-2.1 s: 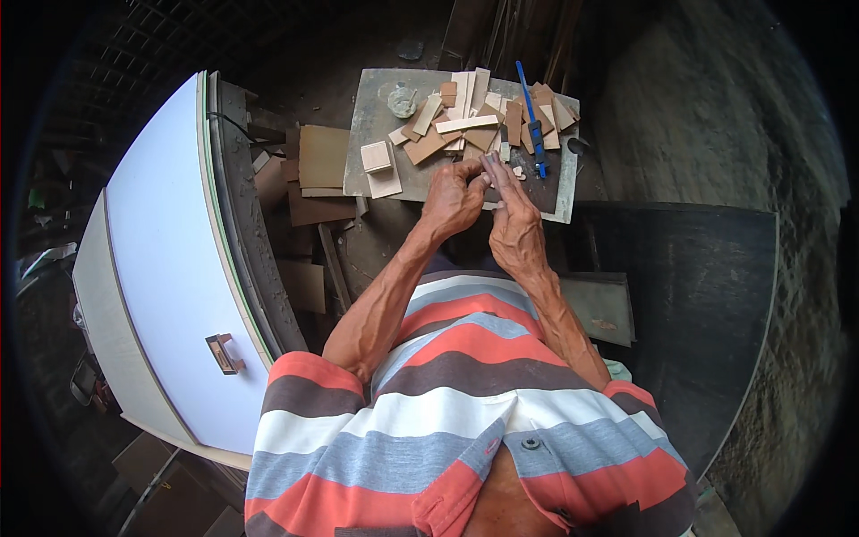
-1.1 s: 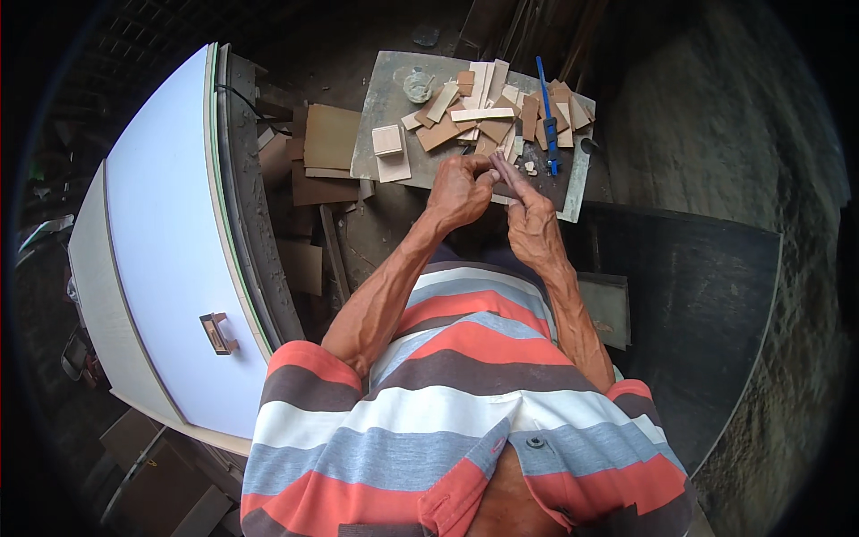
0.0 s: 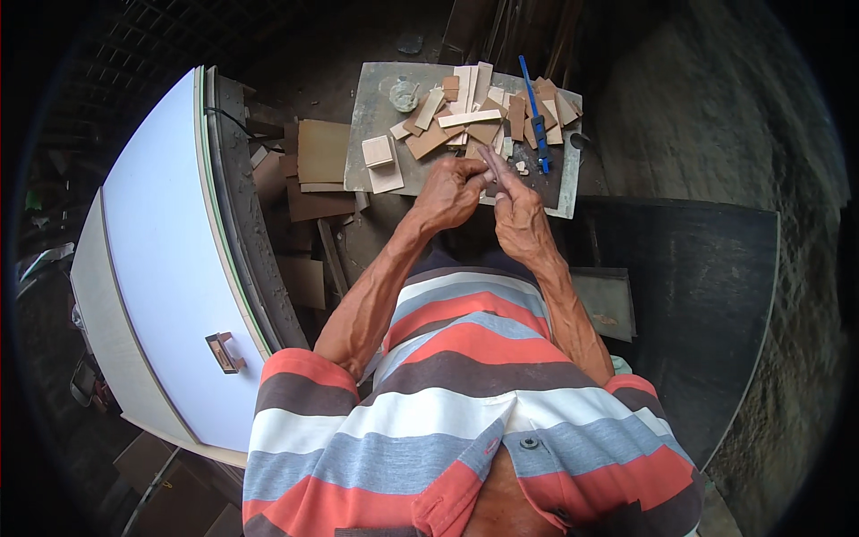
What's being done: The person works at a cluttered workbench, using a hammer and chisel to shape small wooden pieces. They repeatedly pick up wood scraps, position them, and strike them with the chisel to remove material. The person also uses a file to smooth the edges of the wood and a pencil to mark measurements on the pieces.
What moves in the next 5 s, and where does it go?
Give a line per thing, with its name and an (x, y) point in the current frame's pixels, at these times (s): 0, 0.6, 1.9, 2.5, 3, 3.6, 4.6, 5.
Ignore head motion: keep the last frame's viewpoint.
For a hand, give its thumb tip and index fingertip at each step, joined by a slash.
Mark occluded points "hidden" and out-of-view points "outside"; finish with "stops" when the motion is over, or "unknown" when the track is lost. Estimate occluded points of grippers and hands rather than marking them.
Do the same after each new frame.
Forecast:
reddish-brown sanding stick: (491, 166) (500, 168) (493, 170) (523, 175) (508, 173) (500, 186) (490, 215) (530, 179)
tiny pale wood piece: (487, 176) hidden hidden (491, 159) (499, 181) (502, 201) (464, 154) (489, 163)
left hand: (491, 172)/(486, 180) (491, 177)/(487, 179) (488, 161)/(489, 175) (489, 161)/(494, 171) (496, 189)/(495, 184) (502, 201)/(501, 209) (470, 158)/(473, 161) (485, 162)/(491, 164)
right hand: (504, 192)/(488, 145) (510, 194)/(502, 145) (503, 197)/(498, 150) (524, 200)/(522, 158) (508, 186)/(504, 167) (507, 200)/(498, 186) (511, 232)/(502, 187) (529, 206)/(531, 161)

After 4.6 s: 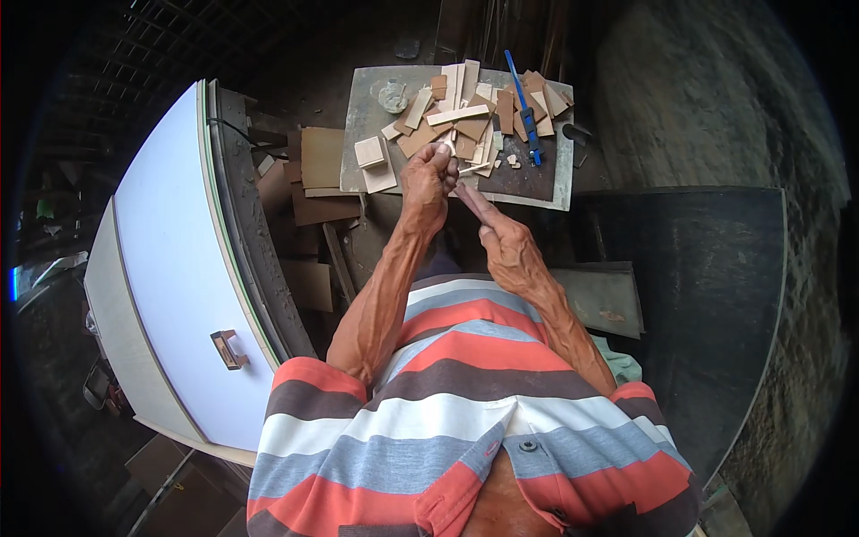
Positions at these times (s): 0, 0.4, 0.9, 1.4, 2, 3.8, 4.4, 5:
reddish-brown sanding stick: (472, 204) (510, 166) (493, 184) (505, 169) (499, 183) (504, 180) (491, 181) (491, 176)
tiny pale wood piece: (446, 146) (468, 153) (467, 149) (491, 164) (489, 178) (473, 172) stops
left hand: (452, 149)/(455, 152) (464, 152)/(471, 153) (468, 150)/(474, 157) (487, 170)/(486, 169) (489, 180)/(486, 183) (473, 172)/(471, 180) (483, 179)/(484, 190) (478, 171)/(482, 181)
right hand: (495, 221)/(483, 176) (511, 193)/(511, 148) (511, 212)/(499, 165) (508, 199)/(501, 154) (500, 209)/(495, 168) (507, 202)/(505, 159) (496, 205)/(487, 162) (493, 203)/(486, 158)

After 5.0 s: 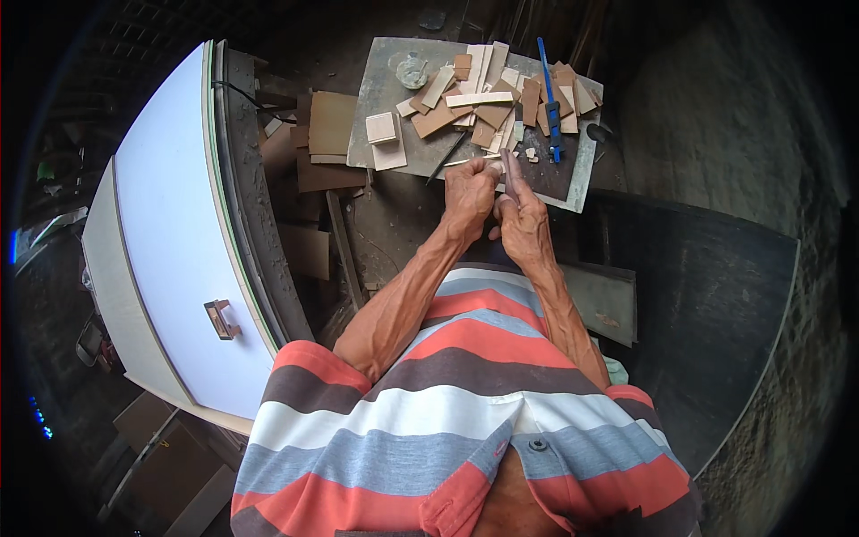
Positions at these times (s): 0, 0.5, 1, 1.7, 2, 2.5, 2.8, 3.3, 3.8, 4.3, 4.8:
reddish-brown sanding stick: (509, 173) (515, 158) (513, 170) (512, 165) (508, 159) (509, 163) (501, 179) (510, 156) (544, 161) (541, 155) (541, 150)
tiny pale wood piece: (495, 168) (506, 159) (499, 162) (497, 162) (493, 157) (494, 160) (483, 153) (497, 168) hidden hidden hidden
left hand: (495, 165)/(497, 176) (500, 156)/(501, 163) (498, 161)/(497, 170) (495, 161)/(496, 169) (497, 163)/(497, 168) (496, 163)/(494, 172) (487, 154)/(485, 163) (491, 161)/(493, 168) (492, 170)/(493, 176) (512, 170)/(510, 163) (418, 152)/(387, 140)
right hand: (507, 202)/(506, 153) (514, 188)/(513, 140) (520, 200)/(509, 152) (509, 194)/(511, 144) (509, 187)/(512, 140) (510, 196)/(505, 149) (510, 209)/(506, 160) (508, 185)/(510, 140) (545, 179)/(549, 172) (544, 171)/(552, 164) (531, 169)/(535, 160)

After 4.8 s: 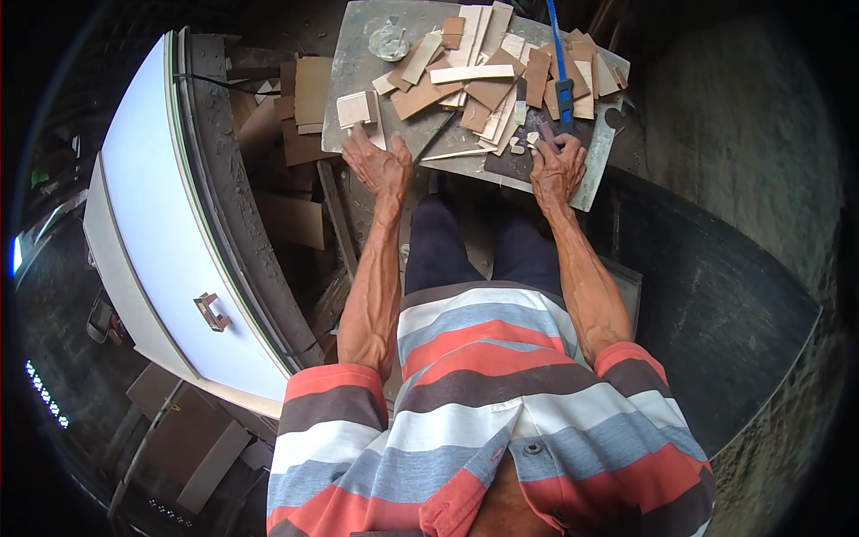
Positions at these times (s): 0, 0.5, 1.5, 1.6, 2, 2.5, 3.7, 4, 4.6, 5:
tiny pale wood piece: hidden (501, 142) (410, 117) (409, 117) (423, 126) (426, 134) (443, 137) stops
small wooden box model: (358, 115) (360, 116) (361, 127) (364, 127) (373, 132) (383, 136) (402, 127) stops
left hand: (401, 137)/(365, 124) (380, 120)/(340, 102) (372, 128)/(358, 93) (374, 130)/(360, 95) (383, 136)/(368, 98) (393, 144)/(381, 103) (419, 155)/(392, 86) (428, 164)/(395, 82) (431, 154)/(391, 76) (434, 154)/(391, 76)
right hand: (535, 156)/(541, 146) (498, 145)/(503, 144) (413, 125)/(414, 118) (418, 124)/(419, 117) (427, 129)/(429, 119) (432, 138)/(438, 126) (446, 146)/(460, 122) (451, 145)/(466, 120) unknown

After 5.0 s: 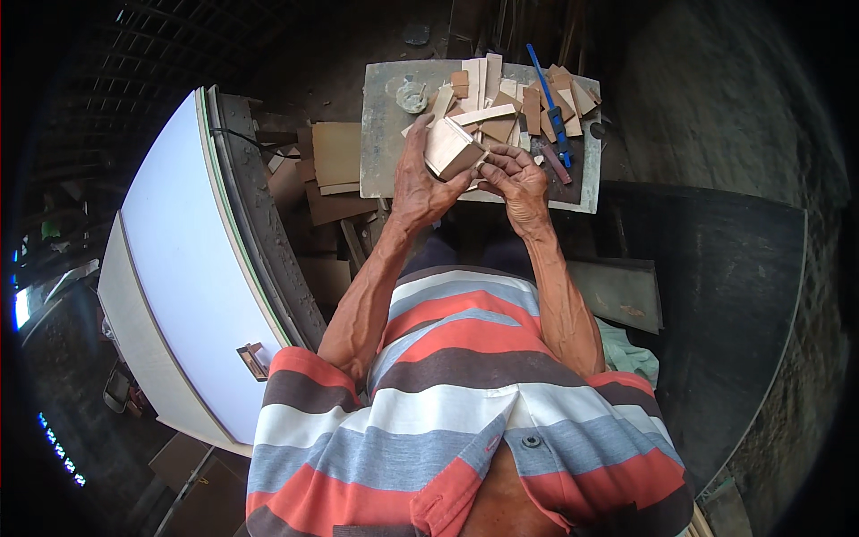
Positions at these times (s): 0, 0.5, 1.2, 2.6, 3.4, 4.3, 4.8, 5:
small flat metal blade: hidden hidden hidden (525, 140) (525, 140) (490, 152) (500, 161) (517, 159)
left hand: (475, 174)/(434, 117) (474, 173)/(438, 120) (474, 172)/(432, 113) (484, 166)/(433, 113) (480, 172)/(429, 124) (488, 163)/(430, 124) (489, 160)/(429, 121) (481, 163)/(422, 128)
right hand: (486, 168)/(491, 149) (486, 169)/(491, 150) (487, 168)/(494, 150) (492, 165)/(496, 146) (538, 159)/(537, 160) (505, 169)/(504, 160) (517, 174)/(513, 161) (525, 174)/(526, 165)

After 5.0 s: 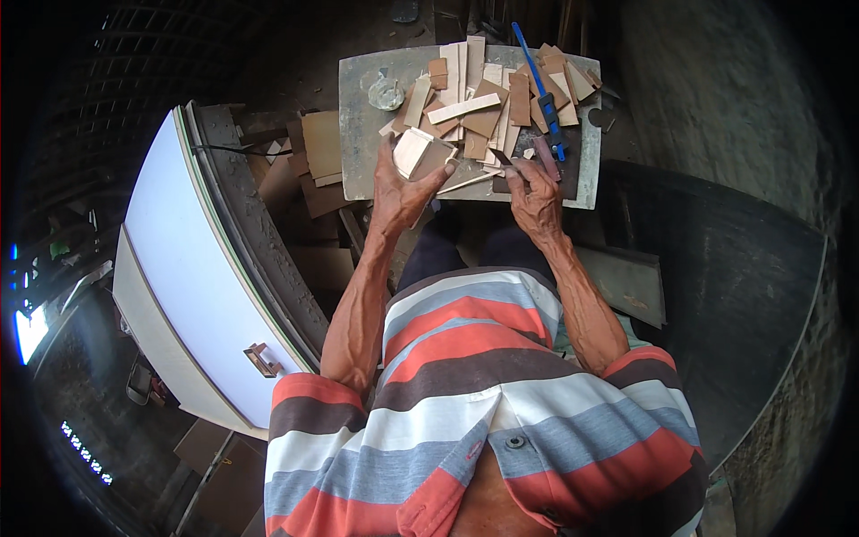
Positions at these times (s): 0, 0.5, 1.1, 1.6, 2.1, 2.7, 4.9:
tiny pale wood piece: (451, 157) (414, 171) (383, 178) (401, 163) (404, 158) (423, 158) hidden
small wooden box model: (421, 157) (385, 177) (355, 187) (370, 172) (375, 167) (393, 164) (396, 168)
black pencil: hidden (443, 175) (462, 176) (461, 184) (466, 183) (470, 167) (532, 162)
small flat metal blade: (501, 157) (520, 145) (520, 145) (520, 145) (520, 145) (520, 145) hidden
left hand: (454, 171)/(392, 133) (415, 185)/(361, 155) (380, 196)/(337, 169) (395, 181)/(358, 150) (401, 178)/(363, 145) (416, 177)/(385, 142) (410, 183)/(377, 153)
right hand: (510, 174)/(511, 164) (468, 159)/(481, 160) (466, 173)/(463, 175) (479, 180)/(465, 177) (483, 179)/(468, 175) (435, 165)/(435, 173) (577, 148)/(520, 149)

